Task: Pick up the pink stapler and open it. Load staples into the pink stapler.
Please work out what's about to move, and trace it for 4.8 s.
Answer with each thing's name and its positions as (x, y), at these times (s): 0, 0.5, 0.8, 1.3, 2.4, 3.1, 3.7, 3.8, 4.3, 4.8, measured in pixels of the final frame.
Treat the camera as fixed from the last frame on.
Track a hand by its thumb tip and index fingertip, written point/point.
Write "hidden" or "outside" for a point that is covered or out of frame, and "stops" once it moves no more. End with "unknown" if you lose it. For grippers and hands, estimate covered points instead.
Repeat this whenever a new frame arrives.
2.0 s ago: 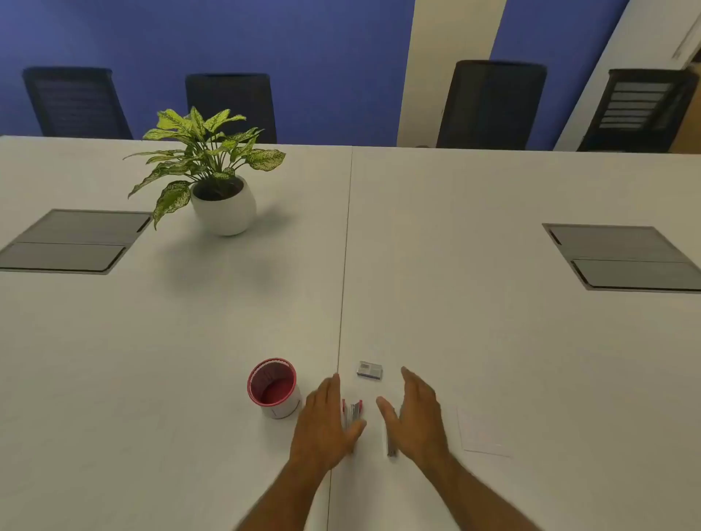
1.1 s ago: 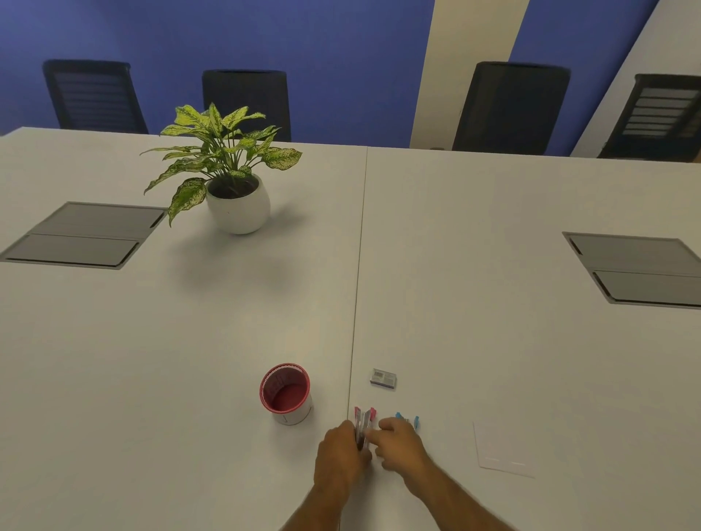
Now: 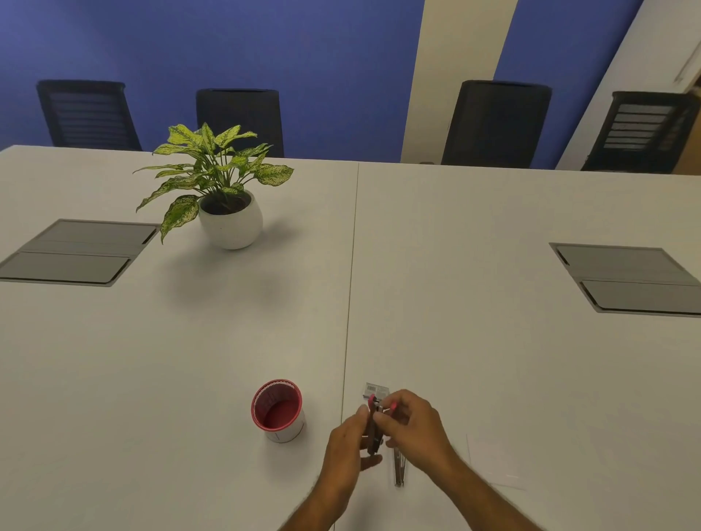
pink stapler: (375, 425) (382, 426) (382, 424) (375, 419) (386, 410) (405, 452) (409, 455) (409, 455) (406, 456) (398, 447)
left hand: (363, 407)/(386, 415) (377, 399)/(396, 413) (373, 396)/(393, 412) (346, 387)/(368, 402) (358, 427)/(359, 403) (366, 407)/(376, 395) (368, 408)/(376, 401) (368, 408)/(376, 401) (361, 409)/(370, 400) (349, 403)/(359, 394)
right hand: (375, 416)/(379, 410) (380, 411)/(378, 411) (378, 407)/(378, 409) (385, 404)/(385, 404) (404, 379)/(393, 379) (377, 408)/(370, 424) (382, 415)/(376, 431) (385, 419)/(377, 432) (388, 425)/(380, 420) (388, 434)/(389, 438)

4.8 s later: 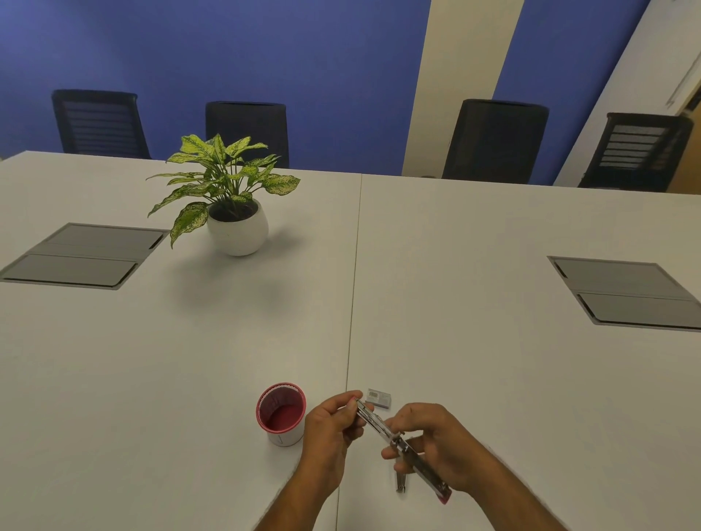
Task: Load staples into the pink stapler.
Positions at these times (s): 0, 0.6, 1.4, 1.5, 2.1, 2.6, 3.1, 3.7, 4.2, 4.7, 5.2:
pink stapler: (402, 448) (400, 444) (400, 449) (400, 450) (401, 450) (399, 454) (397, 454) (363, 423) (358, 413) (373, 409) (363, 405)
left hand: (353, 406)/(363, 398) (353, 407)/(355, 397) (371, 422)/(360, 400) (372, 425)/(361, 401) (372, 429)/(362, 405) (372, 433)/(360, 406) (366, 428)/(359, 410) (319, 393)/(365, 389) (318, 386)/(371, 381) (354, 385)/(372, 390) (334, 386)/(373, 386)
right hand: (392, 435)/(393, 439) (389, 434)/(391, 444) (390, 441)/(394, 454) (390, 441)/(394, 454) (390, 438)/(392, 453) (387, 445)/(393, 459) (385, 446)/(391, 460) (366, 475)/(367, 436) (379, 461)/(376, 422) (371, 428)/(377, 412) (381, 455)/(382, 416)

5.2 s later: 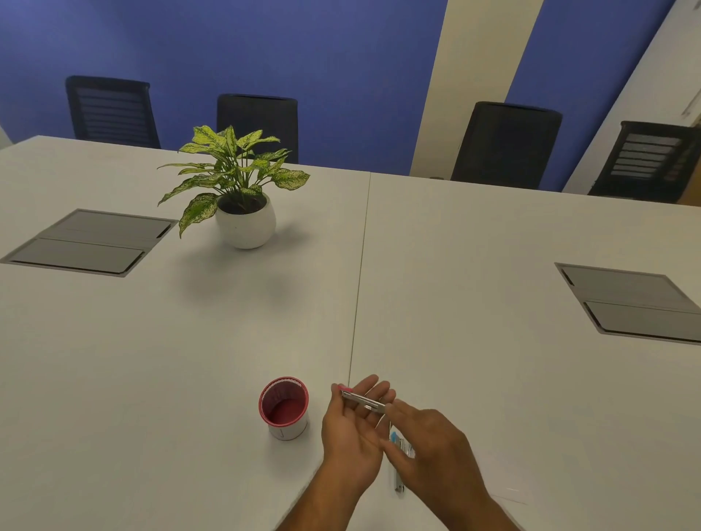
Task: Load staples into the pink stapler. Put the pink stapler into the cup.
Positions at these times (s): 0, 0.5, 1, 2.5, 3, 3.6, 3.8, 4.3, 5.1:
pink stapler: (368, 403) (366, 403) (378, 405) (386, 412) (364, 407) (390, 437) (382, 434) (368, 437) (368, 442)
left hand: (339, 382)/(378, 385) (339, 382)/(378, 380) (344, 381)/(377, 388) (344, 390)/(372, 385) (349, 387)/(382, 381) (324, 395)/(336, 403) (308, 383)/(312, 399) (287, 403)/(287, 395) (295, 412)/(292, 389)
right hand: (384, 453)/(387, 415) (391, 439)/(391, 407) (379, 424)/(384, 410) (371, 451)/(379, 418) (378, 457)/(388, 416) (382, 421)/(385, 436) (376, 430)/(381, 443) (365, 442)/(372, 450) (369, 449)/(368, 446)

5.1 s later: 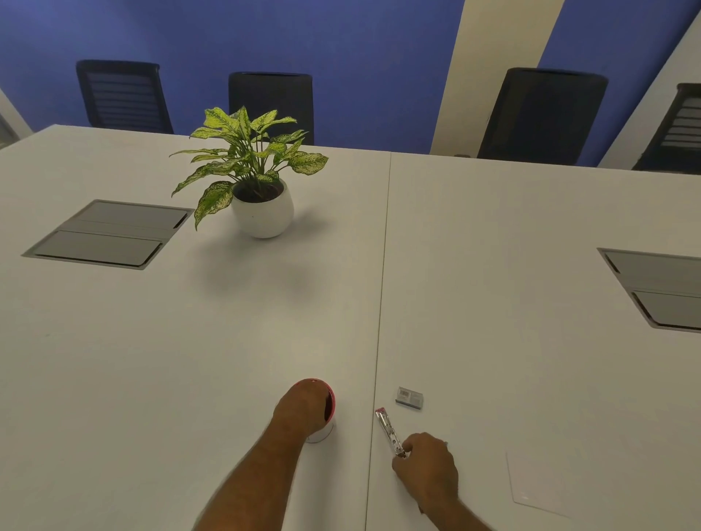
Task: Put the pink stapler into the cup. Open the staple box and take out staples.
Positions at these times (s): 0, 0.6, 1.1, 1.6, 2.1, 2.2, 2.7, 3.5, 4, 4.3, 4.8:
pink stapler: (396, 443) (396, 453) (407, 475) stops
small staple box: (410, 399) (410, 399) (410, 399) (414, 397) (424, 392) (428, 391) (434, 392) (437, 401) (436, 414) (436, 416) (439, 420)
left hand: (320, 414)/(317, 389) (315, 400)/(314, 384) (393, 390)/(393, 375) (411, 413)/(403, 386) (414, 395)/(401, 372) (416, 393)/(405, 373) (438, 394)/(417, 399) (427, 402)/(424, 404) (450, 436)/(437, 396) (442, 432)/(432, 398) (440, 436)/(429, 402)
right hand: (401, 456)/(398, 452) (388, 455)/(400, 450) (421, 424)/(428, 405) (423, 432)/(425, 396) (437, 401)/(443, 392) (441, 400)/(448, 391) (448, 400)/(454, 391) (446, 406)/(452, 388) (444, 417)/(448, 400) (450, 417)/(450, 405) (469, 420)/(465, 410)

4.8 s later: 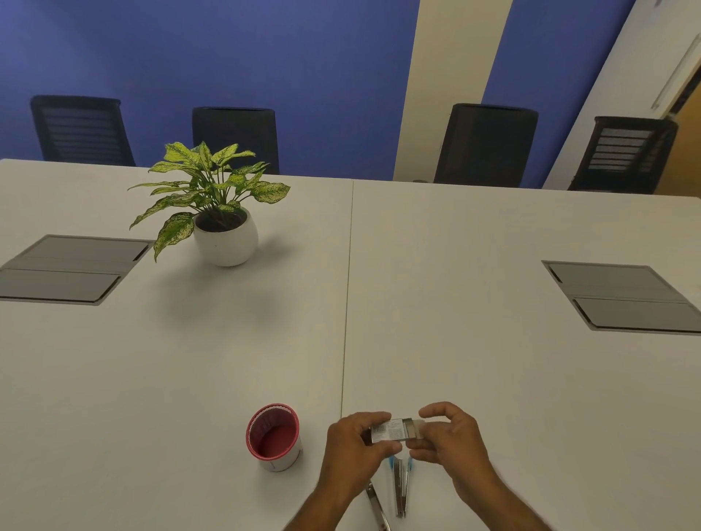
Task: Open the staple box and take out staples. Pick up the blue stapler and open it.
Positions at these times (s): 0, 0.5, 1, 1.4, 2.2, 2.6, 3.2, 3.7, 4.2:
small staple box: (392, 430) (389, 432) (389, 432) (389, 433) (355, 456) (323, 487) (316, 502) stops
strip of staples: hidden hidden hidden hidden (420, 430) (413, 443) (401, 444) (398, 453) (414, 443)
left hand: (398, 448)/(388, 416) (397, 449)/(384, 417) (401, 447)/(387, 416) (402, 448)/(387, 416) (361, 471)/(352, 446) (328, 492)/(320, 468) (356, 480)/(346, 457) (403, 462)/(411, 450) (391, 461)/(394, 456)
right hand: (425, 430)/(421, 420) (413, 432)/(411, 433) (407, 427)/(402, 432) (411, 431)/(407, 434) (417, 433)/(423, 436) (412, 448)/(412, 438) (400, 449)/(400, 440) (402, 451)/(402, 447) (422, 455)/(423, 454)

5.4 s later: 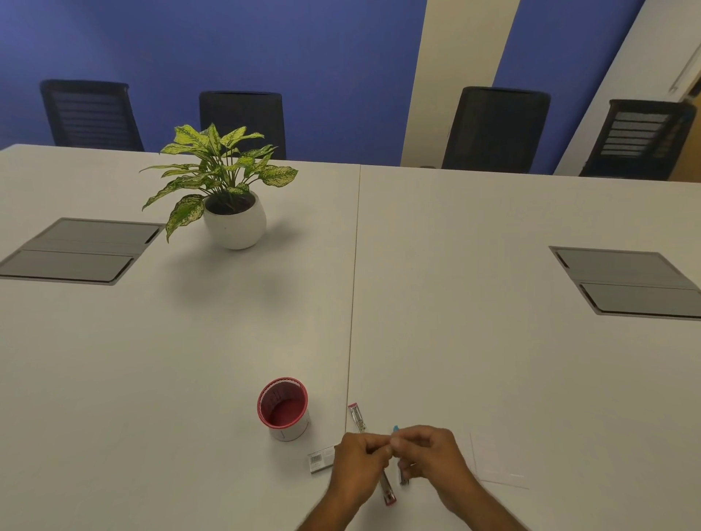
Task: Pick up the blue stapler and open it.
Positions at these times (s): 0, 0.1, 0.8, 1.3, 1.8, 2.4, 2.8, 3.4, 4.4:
small staple box: (322, 460) (322, 460) (337, 453) (367, 438) (384, 427) (391, 421) stops
left hand: (392, 448)/(404, 444) (391, 451)/(401, 442) (334, 459)/(329, 443) (366, 446)/(364, 417) (389, 440)/(387, 413) (390, 436)/(388, 409) (393, 436)/(392, 410) stops
right hand: (393, 445)/(392, 446) (390, 449)/(390, 447) (405, 462)/(405, 462) (406, 435)/(398, 428) (407, 427)/(400, 426) (424, 414)/(421, 410) (418, 428)/(413, 424) (409, 423)/(408, 421) (406, 426)/(404, 423)

